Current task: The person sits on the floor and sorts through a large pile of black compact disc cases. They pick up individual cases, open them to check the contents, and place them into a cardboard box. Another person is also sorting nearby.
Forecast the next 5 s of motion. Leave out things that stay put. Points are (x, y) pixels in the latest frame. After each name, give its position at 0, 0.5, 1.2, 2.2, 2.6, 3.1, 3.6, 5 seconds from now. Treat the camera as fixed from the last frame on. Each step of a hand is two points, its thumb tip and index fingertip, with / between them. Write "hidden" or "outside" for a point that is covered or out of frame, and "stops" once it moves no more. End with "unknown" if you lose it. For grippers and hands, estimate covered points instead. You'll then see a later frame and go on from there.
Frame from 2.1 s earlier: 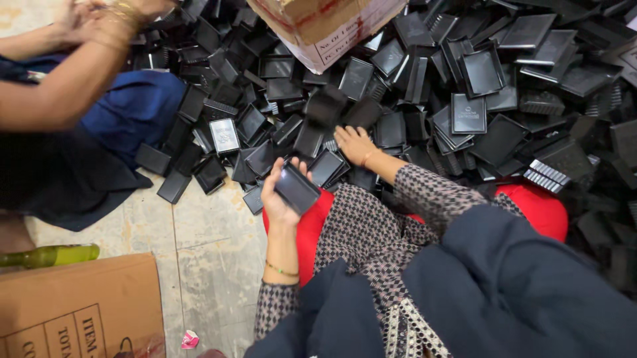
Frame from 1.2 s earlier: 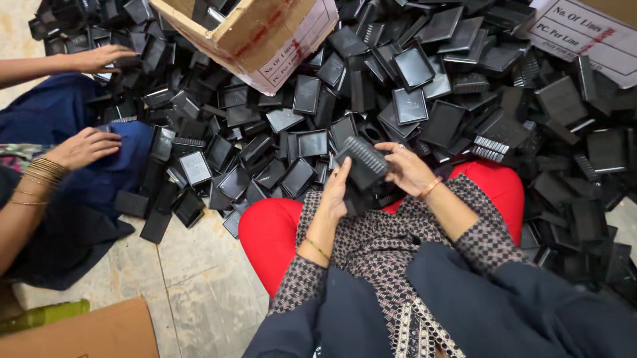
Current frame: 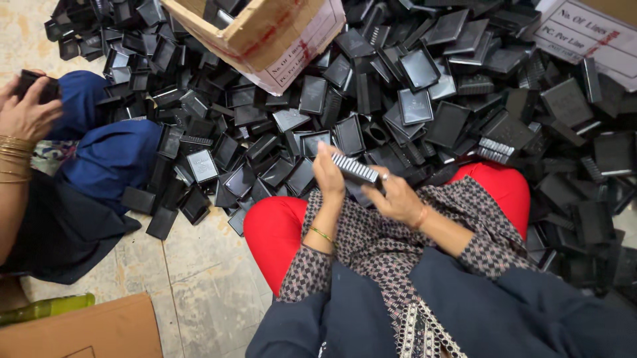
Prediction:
black plastic case tray: hidden hidden (317, 195) (345, 195) (349, 184) (347, 181) (277, 183) hidden
black ribbed case lid: hidden hidden hidden (352, 183) (353, 179) (348, 177) (276, 179) hidden
left hand: (313, 144)/(334, 156) (244, 170)/(267, 154) (304, 182)/(298, 171) (336, 167)/(340, 173) (313, 158)/(343, 150) (344, 163)/(336, 144) (270, 190)/(247, 170) (285, 195)/(280, 197)

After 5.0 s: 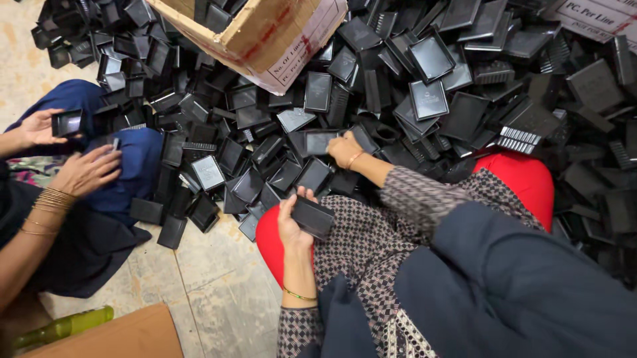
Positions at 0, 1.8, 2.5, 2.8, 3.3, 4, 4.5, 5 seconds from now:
closed black plastic case: hidden hidden (319, 183) (195, 66) hidden hidden hidden hidden
black ribbed case lid: hidden hidden hidden hidden (362, 144) (367, 151) (363, 159) hidden
left hand: (294, 197)/(288, 199) (255, 179)/(270, 164) (298, 149)/(300, 154) (192, 55)/(167, 45) (345, 143)/(358, 146) (327, 144)/(357, 135) (318, 148)/(349, 146) (263, 168)/(285, 151)
right hand: (326, 151)/(324, 149) (300, 85)/(307, 82) (337, 193)/(332, 181) (343, 189)/(325, 186) (365, 158)/(380, 137) (374, 170)/(375, 150) (373, 184)/(376, 160) unknown

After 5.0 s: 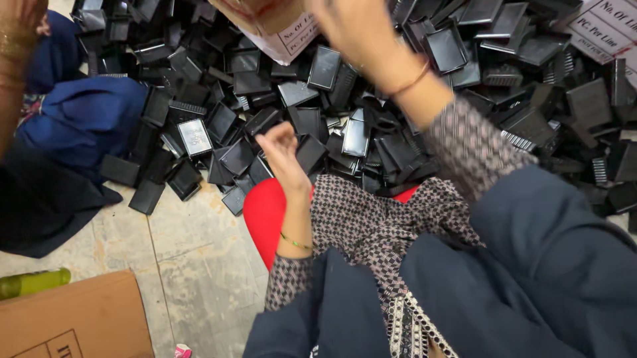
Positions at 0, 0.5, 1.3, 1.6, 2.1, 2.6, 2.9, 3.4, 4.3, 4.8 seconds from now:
black plastic case tray: hidden hidden (312, 167) (295, 189) (368, 173) (353, 166) (360, 161) hidden hidden hidden
black ribbed case lid: hidden hidden hidden hidden (378, 139) (357, 161) (361, 156) hidden hidden hidden
black plastic case tray: hidden hidden hidden hidden hidden hidden hidden hidden (330, 155) (350, 173)
left hand: (258, 139)/(283, 124) (323, 158)/(338, 163) (294, 148)/(298, 140) (278, 166)/(279, 162) (371, 136)/(376, 134) (318, 131)/(342, 127) (315, 131)/(341, 135) (228, 155)/(246, 131) (307, 138)/(308, 127) (337, 140)/(341, 134)

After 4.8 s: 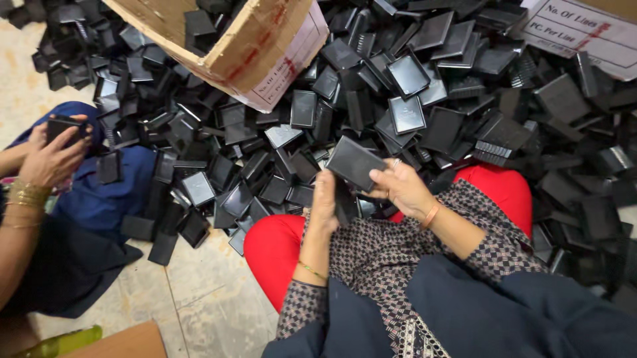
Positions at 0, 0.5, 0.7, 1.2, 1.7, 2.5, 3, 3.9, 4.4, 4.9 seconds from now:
black plastic case tray: (343, 201) (339, 194) (338, 193) (330, 184) hidden hidden hidden hidden hidden hidden
black ribbed case lid: (356, 164) (348, 180) (342, 189) (331, 179) hidden hidden hidden hidden hidden hidden
black plastic case: hidden hidden hidden hidden hidden (329, 196) (364, 196) (378, 198) (355, 206) hidden
left hand: (325, 172)/(329, 166) (314, 172)/(327, 165) (298, 173)/(327, 159) (328, 170)/(316, 149) (244, 181)/(237, 170) (309, 175)/(333, 173) (348, 181)/(345, 179) (340, 190)/(361, 164) (356, 196)/(349, 171) (292, 191)/(288, 183)
right hand: (375, 175)/(371, 165) (352, 197)/(351, 168) (349, 204)/(344, 180) (348, 184)/(340, 165) unknown

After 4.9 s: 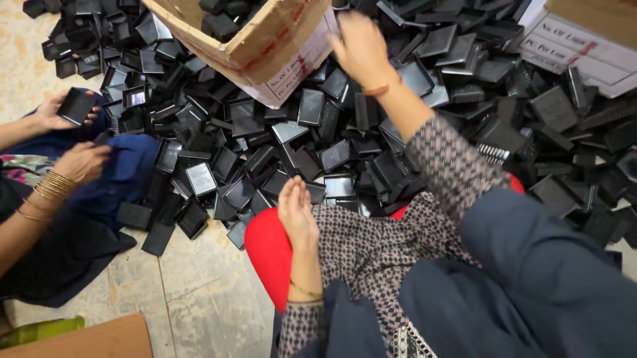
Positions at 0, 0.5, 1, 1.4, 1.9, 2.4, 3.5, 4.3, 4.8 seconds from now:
black plastic case tray: hidden (340, 180) (327, 211) (319, 224) (336, 218) (355, 211) hidden hidden hidden
black ribbed case lid: hidden hidden hidden hidden (381, 193) (359, 197) hidden hidden hidden
black plastic case tray: hidden hidden hidden hidden hidden hidden hidden (326, 207) (374, 192)
black ribbed case lid: hidden hidden hidden hidden hidden hidden hidden (388, 139) (382, 188)
left hand: (295, 186)/(291, 178) (344, 176)/(326, 163) (312, 191)/(307, 195) (300, 199)/(307, 201) (304, 191)/(327, 188) (330, 178)/(348, 173) (269, 200)/(293, 185) (291, 186)/(316, 177) (340, 167)/(367, 159)
right hand: (322, 31)/(336, 20) (351, 201)/(351, 194) (323, 123)/(316, 118) (373, 150)/(361, 139) (397, 202)/(381, 179) (357, 204)/(357, 180) (339, 138)/(335, 118) (386, 158)/(396, 134) (380, 205)/(382, 179)

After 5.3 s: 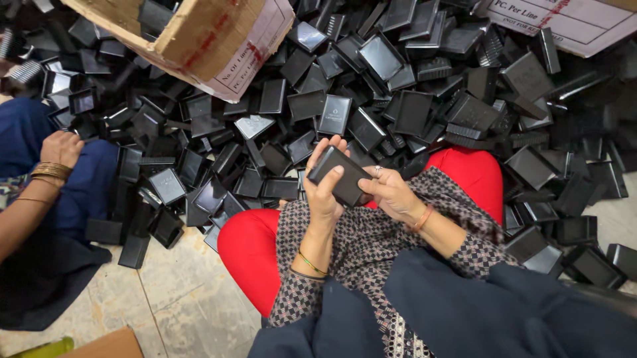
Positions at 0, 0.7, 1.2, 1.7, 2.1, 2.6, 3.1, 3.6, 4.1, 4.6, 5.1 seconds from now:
black plastic case tray: hidden hidden hidden hidden (317, 154) (336, 183) (353, 166) (345, 171) outside hidden hidden
black ribbed case lid: hidden hidden hidden hidden hidden (432, 73) (358, 158) (346, 166) outside hidden hidden
black plastic case tray: hidden hidden hidden hidden hidden hidden hidden hidden hidden (306, 156) (341, 143)
left hand: (337, 165)/(324, 136) (261, 160)/(257, 151) (277, 170)/(279, 168) (275, 169)/(280, 168) (319, 164)/(299, 152) (301, 151)/(319, 156) (320, 135)/(348, 132) (328, 147)/(324, 154) outside (294, 133)/(300, 129) (339, 130)/(333, 119)

